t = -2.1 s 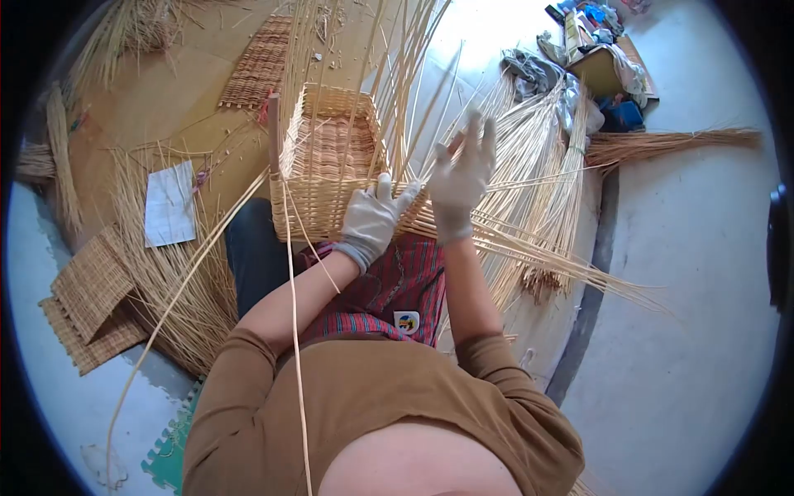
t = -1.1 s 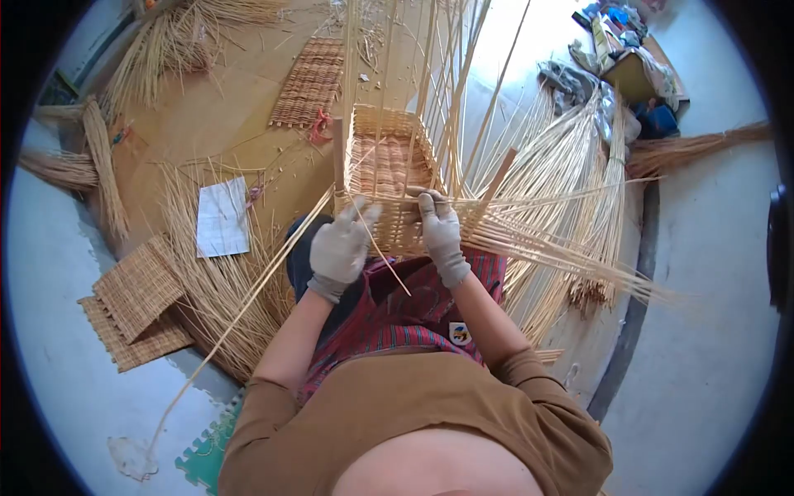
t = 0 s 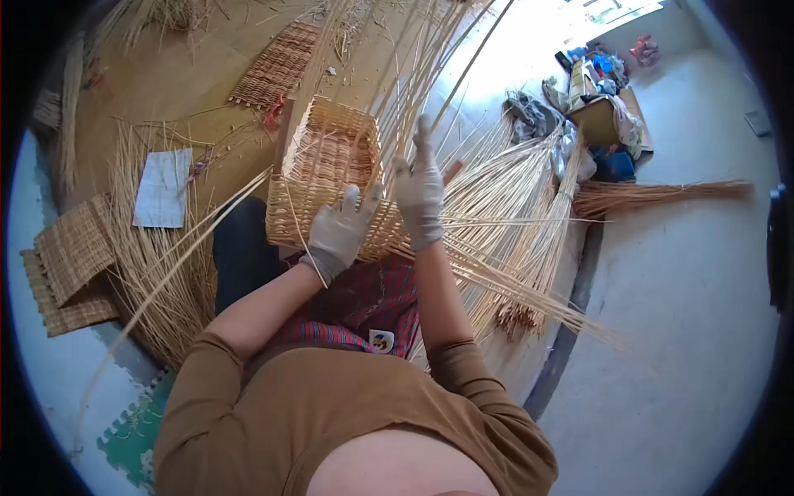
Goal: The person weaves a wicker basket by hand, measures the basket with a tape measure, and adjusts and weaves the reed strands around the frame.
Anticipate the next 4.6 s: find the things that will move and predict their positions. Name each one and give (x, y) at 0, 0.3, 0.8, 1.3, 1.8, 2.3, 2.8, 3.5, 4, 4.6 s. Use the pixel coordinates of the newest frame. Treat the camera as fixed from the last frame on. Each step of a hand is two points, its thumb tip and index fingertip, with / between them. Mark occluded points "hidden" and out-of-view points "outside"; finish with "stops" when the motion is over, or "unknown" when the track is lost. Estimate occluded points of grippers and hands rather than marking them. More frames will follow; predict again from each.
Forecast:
unfinished rectangular wicker basket: (330, 177) (333, 183) (333, 182) (330, 179) (337, 182) (340, 181) (346, 184) (334, 181) stops
left hand: (364, 222)/(380, 187) (365, 219)/(379, 196) (268, 196)/(263, 178) (292, 185)/(287, 174) (307, 201)/(296, 179) (341, 212)/(348, 190) (277, 174)/(273, 174) (294, 196)/(283, 179) (318, 216)/(333, 178) (261, 177)/(272, 166)
right hand: (406, 158)/(421, 125) (440, 244)/(449, 228) (245, 248)/(239, 229) (344, 180)/(347, 161) (387, 207)/(393, 192) (397, 232)/(404, 214) (313, 124)/(322, 122) (357, 185)/(345, 172) (379, 186)/(379, 152) (239, 234)/(230, 206)

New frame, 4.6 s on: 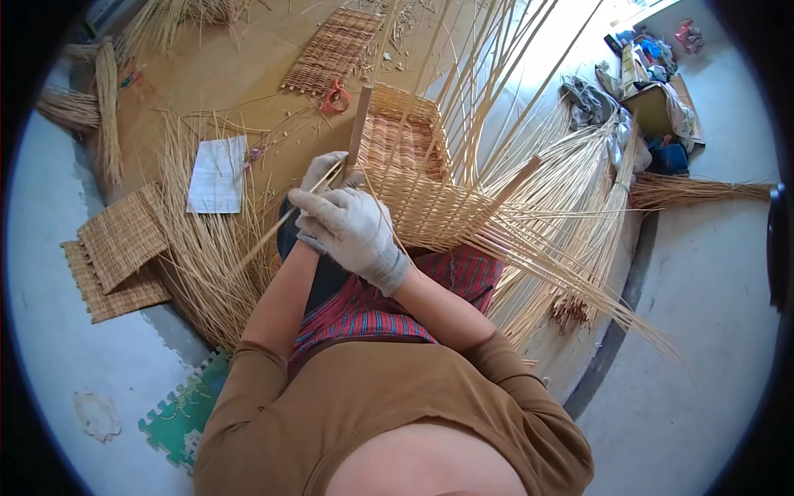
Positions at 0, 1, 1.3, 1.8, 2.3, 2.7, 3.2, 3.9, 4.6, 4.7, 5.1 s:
blue tape measure: hidden hidden hidden hidden (468, 295) (486, 268) (545, 164) (546, 172) (539, 216) (539, 232) (503, 184)
left hand: (330, 165)/(340, 153) (368, 163)/(357, 146) (372, 168)/(356, 151) (383, 198)/(409, 167) (434, 267)/(440, 243) (474, 254)/(471, 251) (351, 81)/(349, 84) (360, 88)/(361, 81) (297, 106)/(306, 84) (294, 125)/(311, 103) (345, 166)/(367, 152)
right hand: (312, 224)/(302, 197) (406, 112)/(405, 81) (443, 197)/(423, 171) (439, 329)/(421, 311) (472, 285)/(464, 257) (481, 276)/(488, 220) (548, 161)/(548, 159) (545, 172)/(535, 158) (540, 199)/(534, 190) (551, 196)/(539, 193) (513, 156)/(504, 155)

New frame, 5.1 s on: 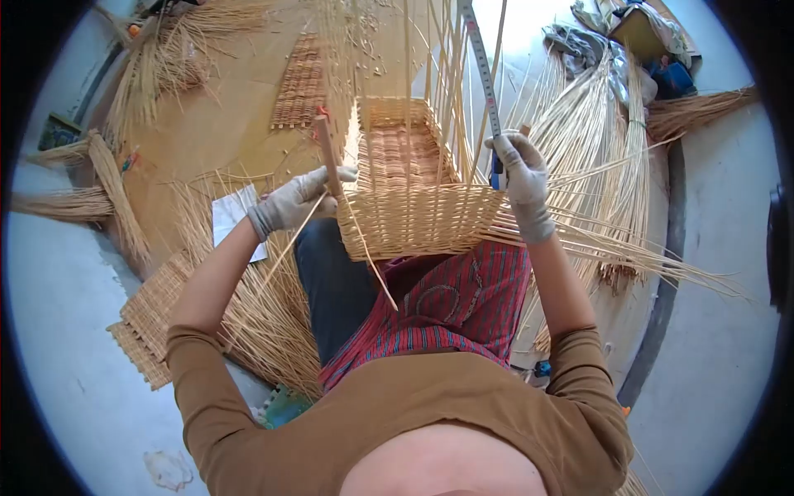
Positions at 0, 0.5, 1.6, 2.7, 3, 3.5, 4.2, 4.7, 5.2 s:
unfinished rectangular wicker basket: (403, 186) (408, 181) (409, 187) (409, 187) (409, 187) (409, 187) (403, 186) (389, 210) (357, 210)
blue tape measure: (498, 171) (490, 162) (533, 160) (544, 141) (542, 141) (539, 145) (535, 284) (546, 329) (491, 250)
left hand: (334, 201)/(352, 179) (344, 192)/(344, 187) (328, 152)/(326, 116) (322, 130)/(327, 111) (323, 132)/(327, 111) (328, 133)/(335, 111) (493, 209)/(491, 179) (482, 195)/(470, 148) (444, 304)/(417, 262)
right hand: (500, 138)/(490, 140) (495, 131)/(487, 135) (517, 155)/(519, 153) (535, 138)/(523, 125) (536, 138)/(528, 129) (539, 148)/(525, 132) (551, 266)/(548, 258) (576, 330)/(566, 319) (509, 221)/(495, 224)

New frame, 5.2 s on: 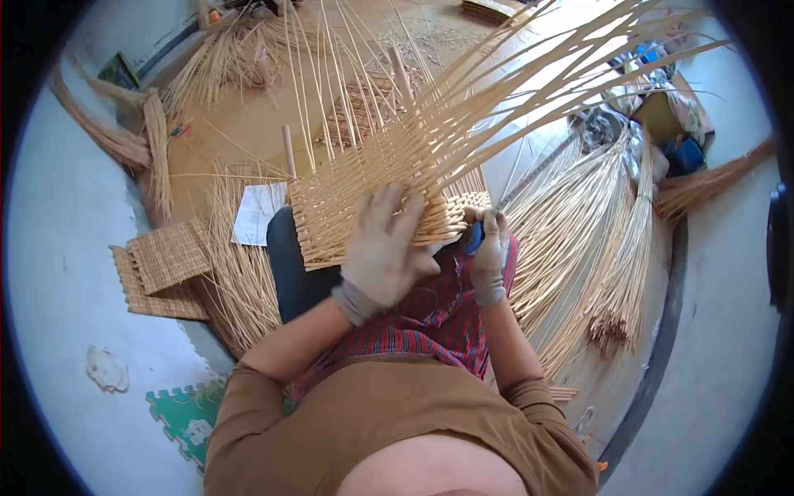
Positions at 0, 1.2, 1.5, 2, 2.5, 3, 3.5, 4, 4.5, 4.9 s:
unfinished rectangular wicker basket: (372, 192) (381, 208) (377, 214) (376, 219) (377, 220) (383, 180) (390, 139) (396, 160) (392, 165) (396, 171)
blue tape measure: (473, 236) (470, 175) (476, 184) (475, 202) (469, 198) (509, 146) (559, 177) (506, 174) (498, 184) (516, 222)
left hand: (421, 236)/(406, 183) (293, 186)/(287, 196) (289, 192)/(280, 205) (289, 198)/(276, 213) (281, 196)/(277, 197) (213, 144)/(213, 138) (214, 146)/(214, 139) (262, 178)/(262, 174) (252, 200)/(256, 198) (253, 202)/(261, 202)
right hand: (490, 212)/(479, 214) (470, 157)/(465, 163) (473, 168)/(468, 173) (479, 185)/(473, 189) (471, 181)/(468, 185) (512, 133)/(508, 137) (573, 165)/(564, 162) (523, 163)/(512, 164) (516, 171)/(506, 172) (533, 207)/(522, 209)

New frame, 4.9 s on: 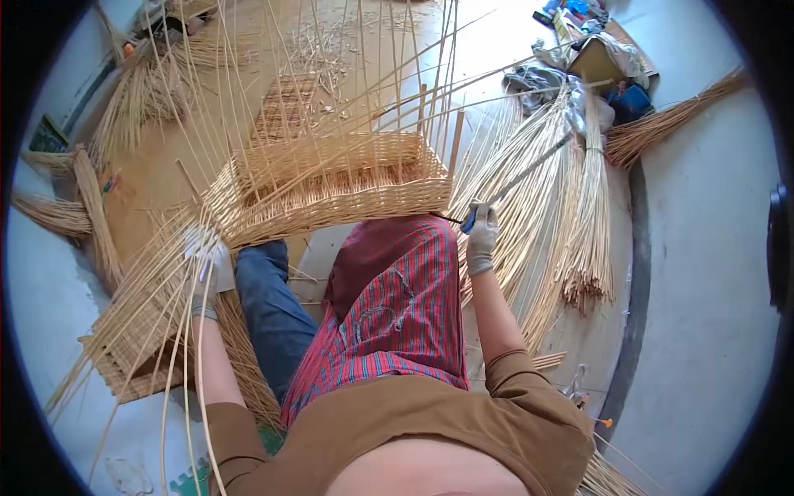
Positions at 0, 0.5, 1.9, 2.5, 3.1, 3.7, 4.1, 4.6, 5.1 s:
blue tape measure: (469, 221) (371, 254) (324, 210) (311, 276) (358, 315) (373, 303) (375, 173) (292, 134) (436, 90)
left hand: (194, 259)/(203, 256) (313, 241)/(313, 228) (333, 161)/(332, 161) (299, 228)/(303, 223) (349, 266)/(356, 264) (298, 272)/(328, 267) (178, 260)/(174, 252) (184, 159)/(182, 149) (175, 164)/(180, 155)
right hand: (485, 202)/(473, 205) (364, 258)/(367, 253) (677, 162)/(673, 154) (484, 379)/(482, 374) (490, 153)/(492, 147) (364, 302)/(360, 287) (366, 176)/(368, 177) (271, 134)/(282, 135) (426, 92)/(435, 95)

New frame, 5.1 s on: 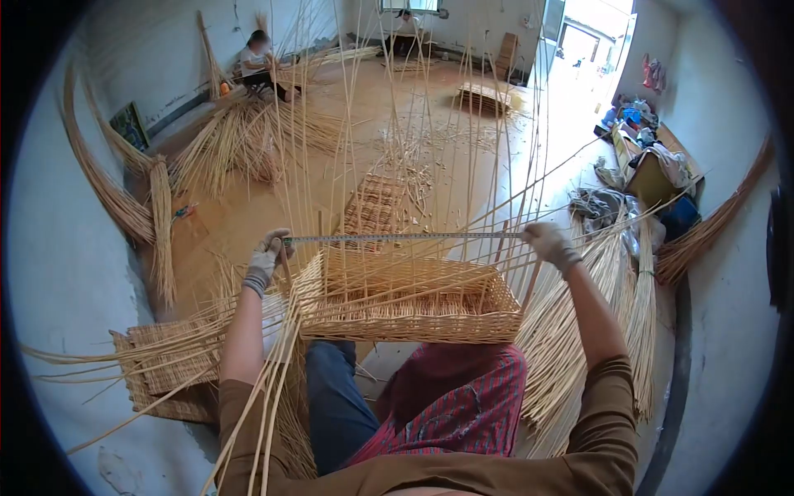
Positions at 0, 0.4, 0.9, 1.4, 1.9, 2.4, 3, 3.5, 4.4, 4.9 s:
unfinished rectangular wicker basket: (403, 298) (403, 298) (403, 298) (403, 298) (403, 298) (403, 298) (402, 302) (408, 303) (421, 308) (408, 306)
blue tape measure: (531, 236) (560, 259) (554, 259) (555, 258) (553, 258) (560, 256) hidden hidden hidden hidden
left hand: (278, 238)/(284, 231) (278, 236)/(280, 229) (269, 237)/(272, 228) (274, 240)/(280, 233) (278, 237)/(284, 229) (275, 239)/(280, 227) (292, 266)/(291, 259) (322, 263)/(322, 245) (331, 282)/(314, 249) (302, 299)/(297, 281)
right hand: (521, 235)/(526, 237) (553, 255)/(555, 255) (550, 259)/(547, 257) (556, 258)/(543, 252) (556, 255)/(544, 251) (554, 250)/(553, 246) (454, 446)/(462, 435) (365, 324)/(372, 323) (327, 277)/(334, 276) (383, 338)/(381, 335)

